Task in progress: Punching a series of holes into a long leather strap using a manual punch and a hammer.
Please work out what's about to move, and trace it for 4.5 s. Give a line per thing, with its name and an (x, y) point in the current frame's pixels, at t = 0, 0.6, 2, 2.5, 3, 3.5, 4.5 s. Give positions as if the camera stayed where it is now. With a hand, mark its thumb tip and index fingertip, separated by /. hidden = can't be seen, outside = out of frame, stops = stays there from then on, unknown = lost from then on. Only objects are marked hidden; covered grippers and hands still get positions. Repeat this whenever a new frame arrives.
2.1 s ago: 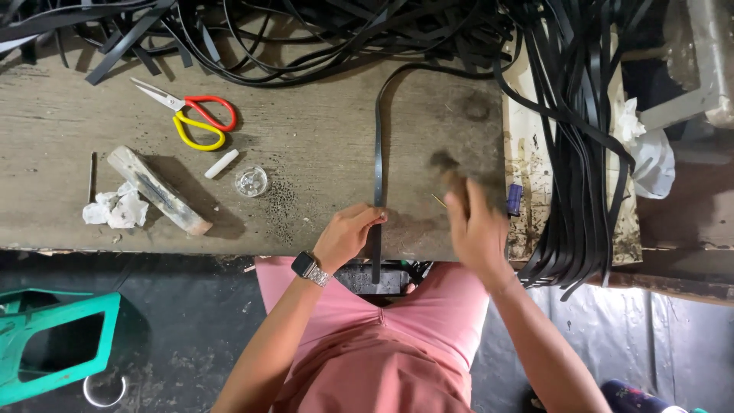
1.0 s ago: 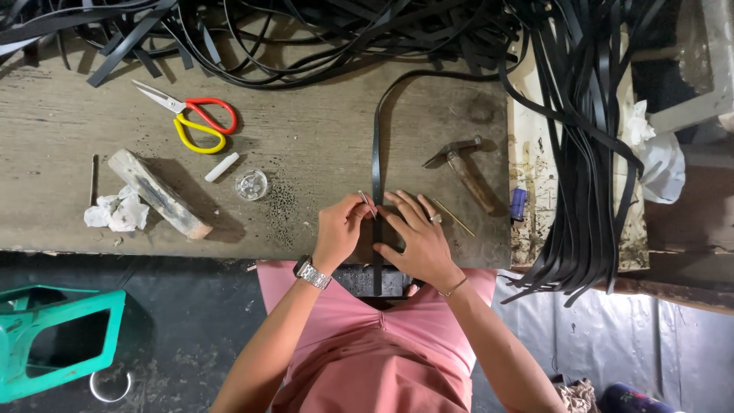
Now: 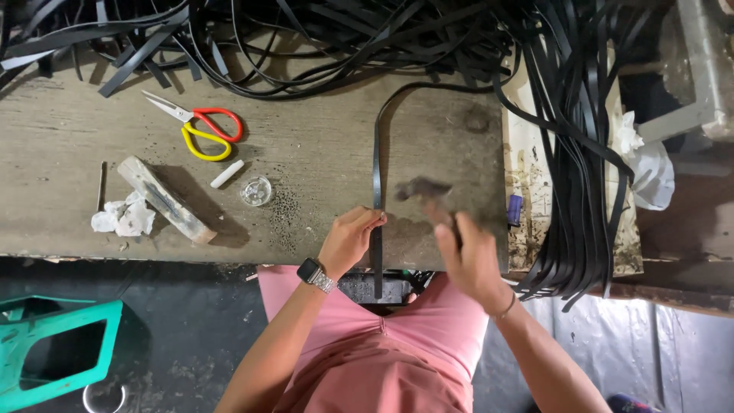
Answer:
wooden-handled hammer: (436, 210) (428, 216) (463, 175) (452, 185) (434, 221) (454, 175) (455, 179)
thin steel hole punch: (381, 217) (381, 217) (372, 206) (379, 213) (381, 214) (380, 213) (368, 203)
left hand: (381, 218)/(384, 221) (381, 219)/(385, 223) (371, 208)/(377, 212) (378, 214)/(383, 216) (378, 215)/(384, 219) (377, 215)/(384, 218) (367, 204)/(373, 211)
right hand: (440, 228)/(449, 234) (430, 232)/(437, 235) (382, 236)/(385, 210) (448, 203)/(458, 215) (429, 244)/(444, 247) (454, 193)/(460, 169) (371, 239)/(376, 206)

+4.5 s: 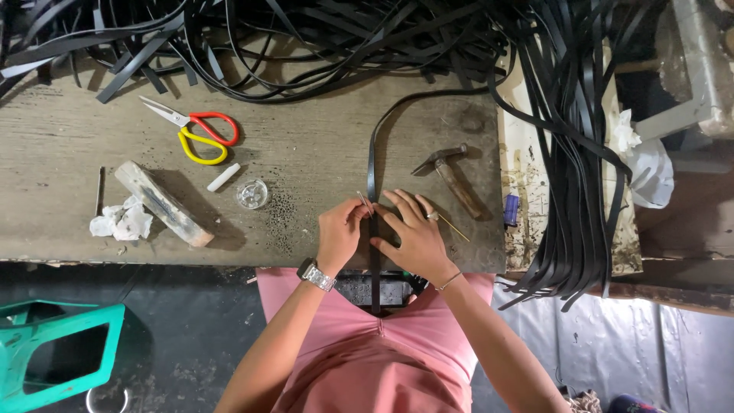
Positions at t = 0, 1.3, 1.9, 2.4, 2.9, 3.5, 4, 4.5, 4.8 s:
wooden-handled hammer: (452, 179) (432, 194) (452, 170) (452, 170) (452, 170) (412, 211) (436, 191) (451, 172) (451, 172)
right hand: (370, 238)/(374, 206) (428, 211)/(438, 211) (365, 232)/(370, 199) (363, 240)/(374, 207) (435, 187)/(448, 168) (405, 229)/(420, 220) (426, 203)/(440, 193) (368, 228)/(376, 196) (369, 237)/(375, 204)

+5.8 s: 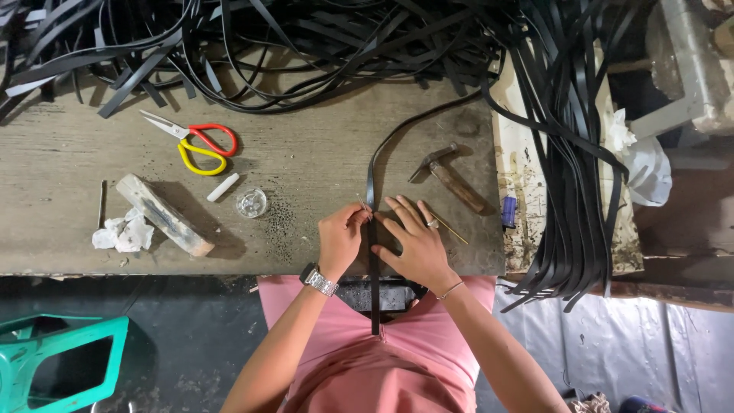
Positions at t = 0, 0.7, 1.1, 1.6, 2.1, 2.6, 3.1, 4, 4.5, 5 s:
wooden-handled hammer: (450, 178) (448, 177) (409, 215) (444, 190) (456, 185) (456, 185) (456, 185) (404, 219) (430, 197) (460, 179)
thin steel hole punch: (366, 206) (375, 214) (378, 216) (378, 216) (371, 211) (362, 204) (367, 209) (375, 216) stops
left hand: (366, 208)/(370, 213) (371, 218)/(376, 220) (374, 218)/(374, 221) (378, 219)/(378, 220) (369, 215)/(372, 219) (362, 208)/(368, 213) (361, 213)/(369, 216) (366, 218)/(377, 214) stops
right hand: (370, 245)/(375, 214) (445, 187)/(457, 178) (401, 234)/(414, 211) (433, 200)/(448, 182) (368, 239)/(376, 206) (365, 245)/(373, 210) (364, 246)/(371, 210) (399, 240)/(415, 227) (429, 214)/(440, 205) (367, 237)/(376, 202)

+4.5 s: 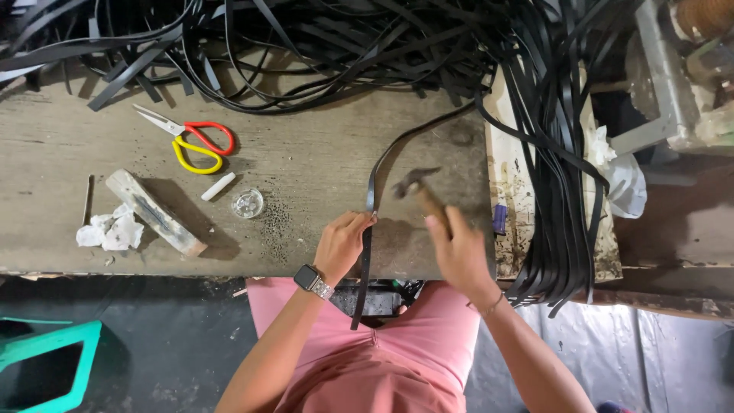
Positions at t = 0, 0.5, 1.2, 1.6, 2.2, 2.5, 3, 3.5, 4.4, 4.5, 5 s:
wooden-handled hammer: (429, 202) (457, 186) (457, 186) (457, 186) (455, 188) (413, 215) (432, 204) (461, 189) stops
right hand: (428, 218)/(437, 211) (366, 240)/(375, 206) (363, 247)/(373, 214) (362, 248)/(374, 216) (451, 204)/(466, 212) (404, 238)/(424, 226) (425, 219)/(437, 213) (374, 238)/(382, 202) (368, 253)/(378, 220) (367, 252)/(378, 220) (449, 204)/(463, 201)

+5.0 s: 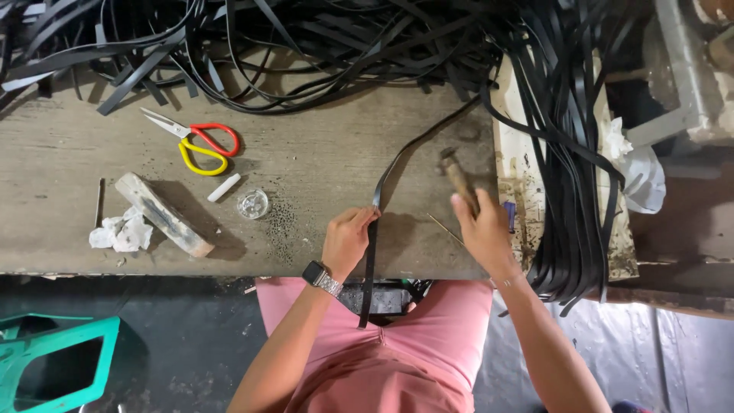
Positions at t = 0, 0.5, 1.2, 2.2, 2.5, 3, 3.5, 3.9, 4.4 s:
wooden-handled hammer: (460, 185) (440, 213) (455, 184) (455, 184) (455, 184) (407, 205) (415, 201) (460, 180) (460, 180)
thin steel hole punch: (376, 211) (376, 211) (373, 212) (368, 204) (374, 207) (376, 206) (377, 208) (374, 210) (324, 215)
left hand: (368, 216)/(378, 214) (370, 215)/(378, 214) (368, 215)/(375, 213) (364, 205)/(371, 209) (364, 212)/(375, 210) (365, 214)/(377, 208) (366, 215)/(378, 209) (367, 211)/(376, 210) (328, 219)/(335, 215)
right hand: (452, 201)/(467, 198) (436, 229)/(435, 232) (397, 219)/(404, 193) (365, 245)/(374, 209) (441, 201)/(461, 178) (404, 222)/(415, 207) (409, 219)/(418, 210) (420, 204)/(424, 183) (365, 234)/(375, 207)

